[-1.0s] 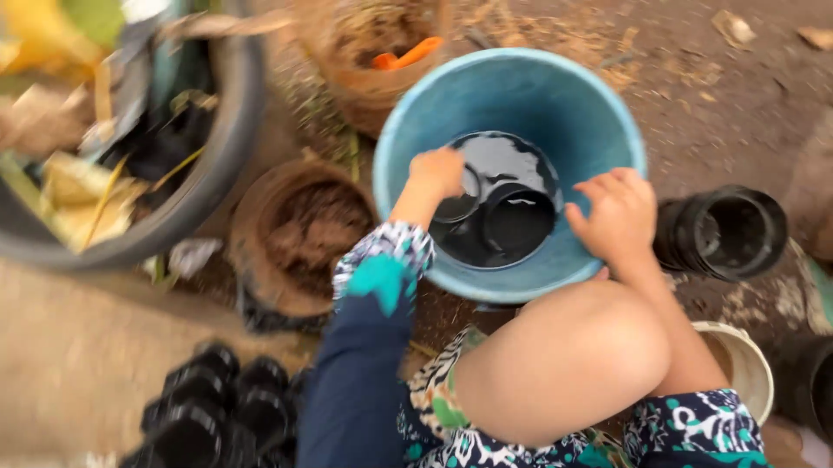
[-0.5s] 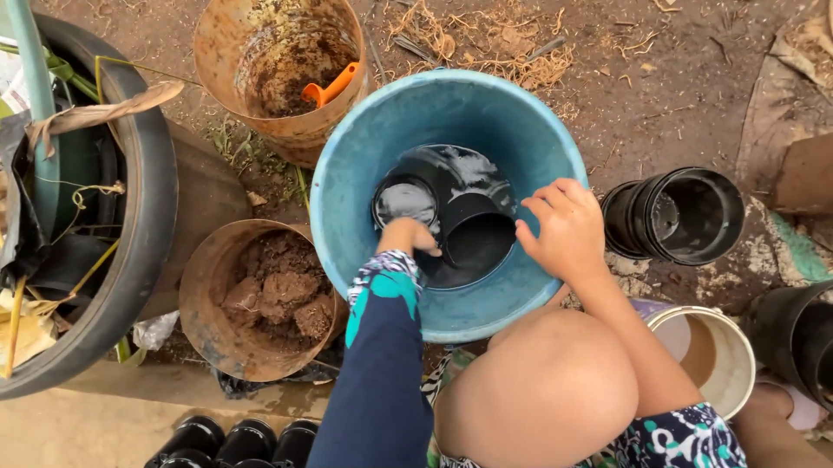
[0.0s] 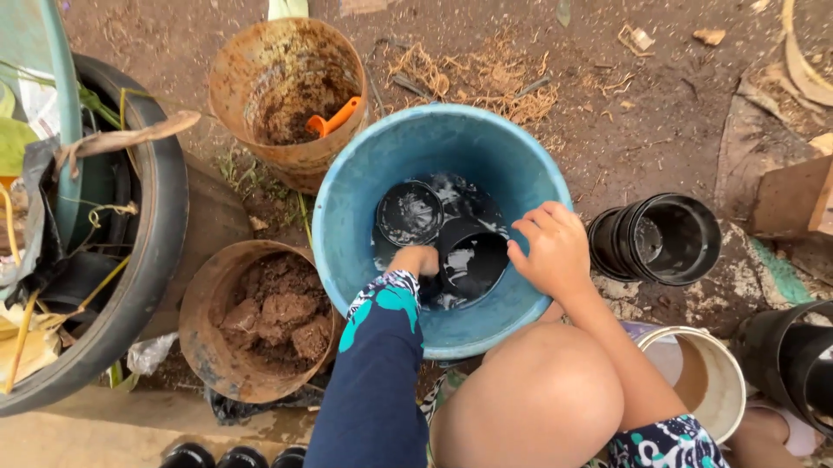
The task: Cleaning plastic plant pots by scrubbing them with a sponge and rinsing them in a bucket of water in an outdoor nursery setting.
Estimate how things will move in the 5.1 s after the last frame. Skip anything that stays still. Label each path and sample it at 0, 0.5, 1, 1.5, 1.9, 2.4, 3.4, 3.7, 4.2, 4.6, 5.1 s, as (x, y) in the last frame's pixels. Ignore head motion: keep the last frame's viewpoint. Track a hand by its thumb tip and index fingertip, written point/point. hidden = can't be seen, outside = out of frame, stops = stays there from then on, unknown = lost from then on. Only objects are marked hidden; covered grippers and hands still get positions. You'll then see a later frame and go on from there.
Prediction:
small black plastic pot: hidden (418, 273) (411, 245) (421, 222) (429, 188) (429, 206) (425, 213) (436, 212) (486, 224) (486, 222) (456, 195)
small black plastic pot: (471, 256) (471, 256) (471, 256) (471, 256) (471, 264) (449, 275) stops
left hand: (434, 276)/(429, 273) (424, 257)/(421, 249) (422, 220)/(405, 211) (436, 192)/(425, 190) (438, 159)/(429, 156) (433, 191)/(428, 182) (422, 176)/(424, 176) (430, 174)/(435, 178) (435, 181)/(426, 168) (435, 178)/(428, 165) (435, 152)/(426, 164)
right hand: (514, 240)/(517, 228) (515, 241)/(518, 228) (512, 238)/(516, 226) (516, 251)/(520, 229) (468, 245)/(471, 231) (477, 231)/(483, 243) (474, 256)/(480, 255) (428, 198)/(433, 176) (485, 250)/(484, 242) (472, 243)/(474, 245) (434, 175)/(454, 183)

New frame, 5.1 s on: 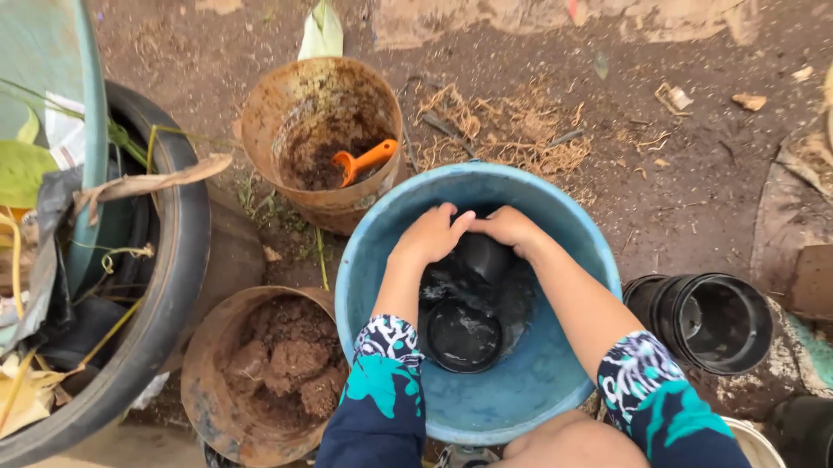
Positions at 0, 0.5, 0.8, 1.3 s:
small black plastic pot: (484, 254) (495, 230) (479, 214) (461, 291)
left hand: (471, 212)/(456, 218) (501, 235)/(480, 180) (474, 194)/(453, 178) (488, 306)/(438, 259)
right hand: (462, 228)/(480, 236) (512, 234)/(509, 226) (519, 319)/(520, 313) (542, 294)/(552, 318)

